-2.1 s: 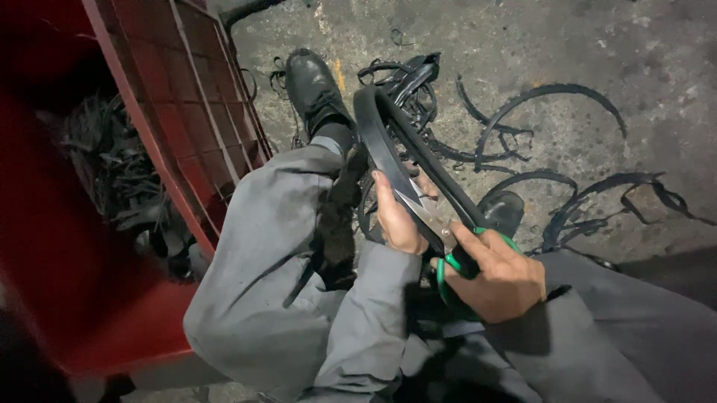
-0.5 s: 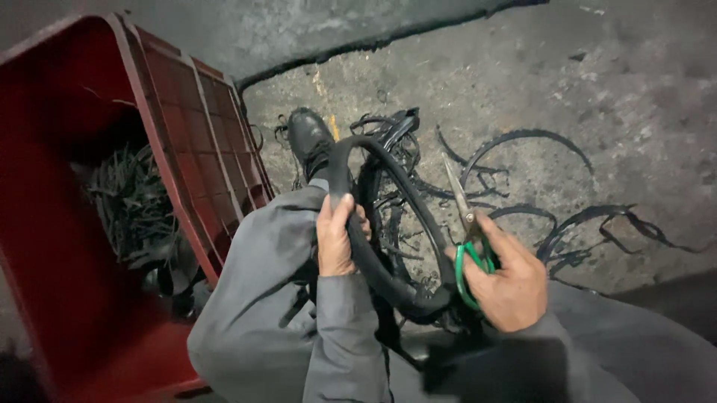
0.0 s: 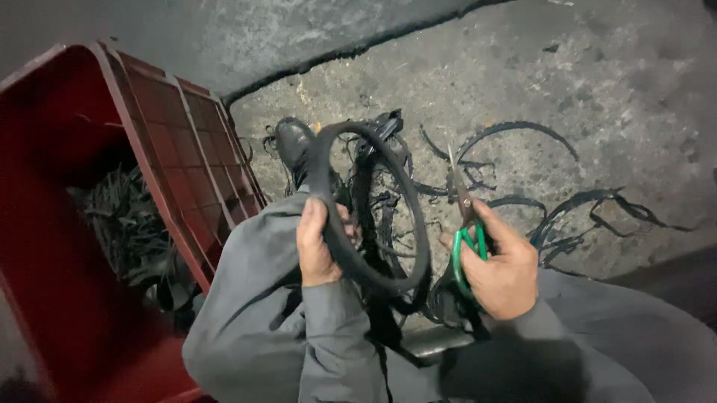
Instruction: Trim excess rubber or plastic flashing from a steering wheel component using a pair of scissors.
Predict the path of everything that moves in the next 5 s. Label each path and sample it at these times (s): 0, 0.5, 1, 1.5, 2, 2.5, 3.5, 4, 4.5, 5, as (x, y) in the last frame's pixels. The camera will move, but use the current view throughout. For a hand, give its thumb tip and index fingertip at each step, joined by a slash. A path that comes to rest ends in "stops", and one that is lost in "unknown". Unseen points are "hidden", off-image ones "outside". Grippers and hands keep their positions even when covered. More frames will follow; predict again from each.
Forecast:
black rubber ring: (370, 208) (368, 202) (372, 208) (267, 357) outside (271, 402) (353, 293) (198, 381) outside outside
green-handled scissors: (467, 218) (467, 214) (461, 214) (483, 223) (430, 208) (526, 308) (513, 267) outside outside outside
left hand: (318, 203)/(334, 201) (289, 198)/(311, 199) (308, 200)/(326, 197) outside/(260, 385) outside outside (175, 399)/(116, 383) (23, 333)/outside outside/(44, 335) outside/(74, 393)
right hand: (449, 240)/(472, 203) (447, 236)/(469, 198) (444, 235)/(464, 196) (442, 248)/(474, 197) (418, 225)/(416, 193) (487, 358)/(464, 263) (479, 251)/(499, 238) outside/(391, 372) outside outside/(416, 371)

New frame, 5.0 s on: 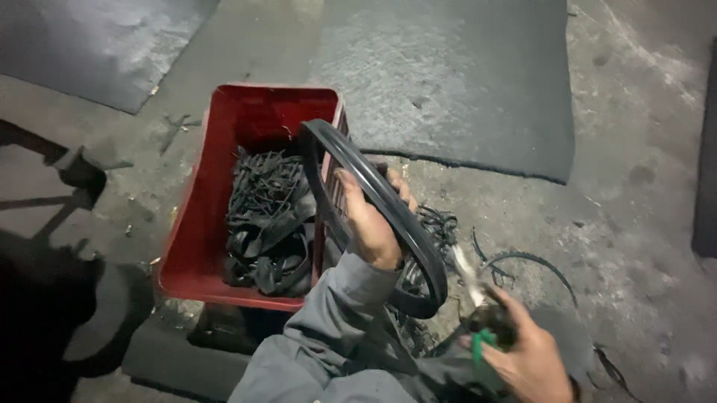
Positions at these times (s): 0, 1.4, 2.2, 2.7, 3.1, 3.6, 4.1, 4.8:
black rubber ring: (373, 217) (398, 214) (408, 219) (416, 230) (422, 238) (405, 233) (397, 224) (400, 228)
green-handled scissors: (482, 313) (470, 288) (450, 286) (459, 282) (490, 334) (502, 321) (482, 301) (486, 301)
left hand: (334, 173)/(386, 172) (365, 201)/(410, 190) (508, 185)/(558, 194) (624, 155)/(693, 189) (355, 168)/(419, 177) (349, 189)/(402, 174) (356, 201)/(405, 188) (367, 211)/(412, 200)
right hand: (474, 340)/(491, 291) (467, 316)/(480, 267) (457, 324)/(460, 267) (437, 312)/(448, 288) (464, 341)/(487, 294) (486, 347)/(510, 301) (479, 334)/(492, 281) (468, 331)/(490, 269)

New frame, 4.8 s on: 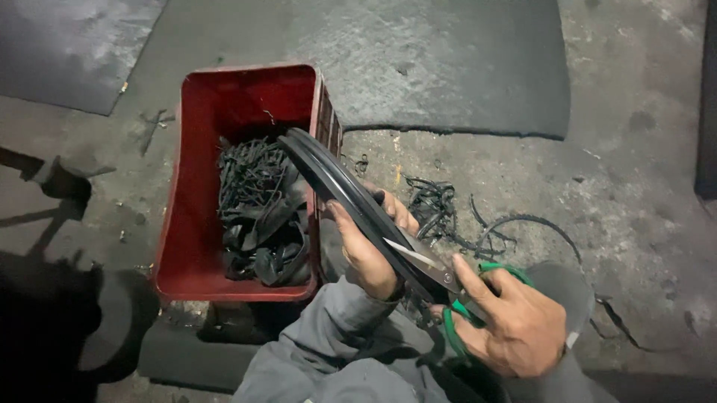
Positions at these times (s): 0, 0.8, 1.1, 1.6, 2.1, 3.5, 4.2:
black rubber ring: (364, 218) (369, 214) (407, 214) (463, 222) (453, 215) stops
green-handled scissors: (454, 284) (460, 277) (510, 272) (497, 276) (492, 239) (488, 237) (486, 244)
left hand: (327, 204)/(374, 187) (335, 208)/(387, 192) (407, 189)/(455, 187) (433, 170)/(464, 172) (439, 200)/(466, 204) (434, 204)/(463, 211) (440, 192)/(466, 196)
right hand: (439, 315)/(454, 252) (463, 311)/(462, 263) (476, 298)/(506, 240) (479, 272)/(498, 247) (488, 253)/(499, 229) (479, 252)/(486, 230) (472, 253)/(487, 233)

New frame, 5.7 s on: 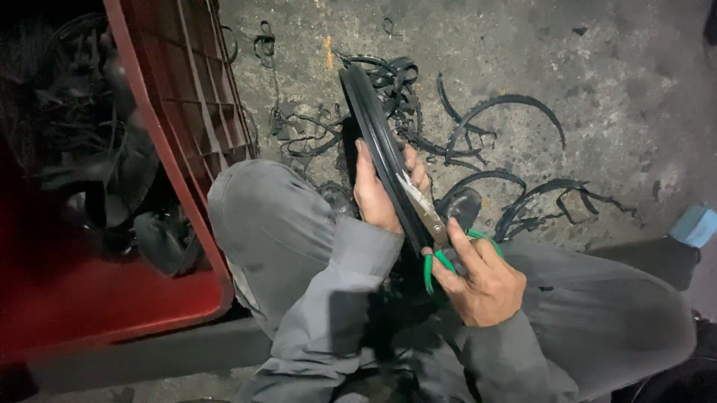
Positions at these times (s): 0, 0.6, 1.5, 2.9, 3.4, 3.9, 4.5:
black rubber ring: (387, 174) (390, 173) (410, 186) (399, 182) (393, 182) (398, 179) (403, 191)
green-handled scissors: (440, 235) (448, 238) (461, 234) (464, 247) (454, 245) (456, 235) (459, 229)
left hand: (353, 144)/(397, 148) (365, 151)/(405, 150) (393, 155)/(428, 159) (404, 184)/(431, 178) (372, 150)/(412, 155) (382, 154)/(420, 159) (403, 175)/(417, 162)
right hand: (430, 254)/(438, 232) (440, 259)/(436, 246) (441, 256)/(467, 220) (450, 269)/(460, 246) (438, 261)/(456, 235) (438, 254)/(465, 222) (442, 251)/(476, 215)

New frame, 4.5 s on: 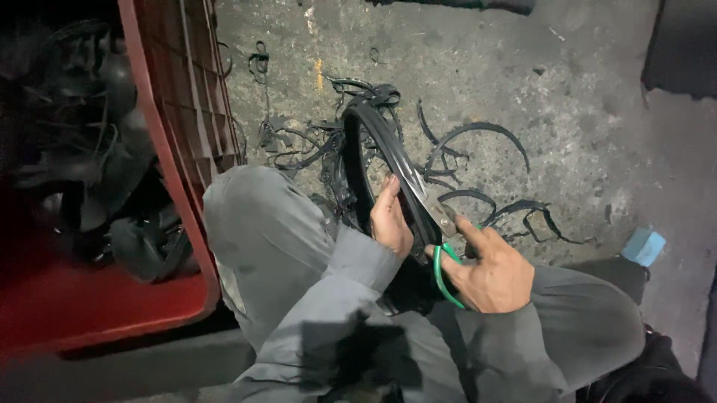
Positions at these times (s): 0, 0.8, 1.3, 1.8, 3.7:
black rubber ring: (391, 196) (394, 219) (368, 148) (362, 158) hidden
green-handled scissors: (446, 232) (442, 248) (456, 236) (428, 265) outside
left hand: (391, 181)/(404, 168) (347, 142)/(390, 141) (385, 166)/(409, 162) (361, 175)/(373, 163) unknown
right hand: (429, 253)/(461, 219) (437, 268)/(458, 231) (439, 255)/(470, 217) (419, 257)/(449, 219) outside

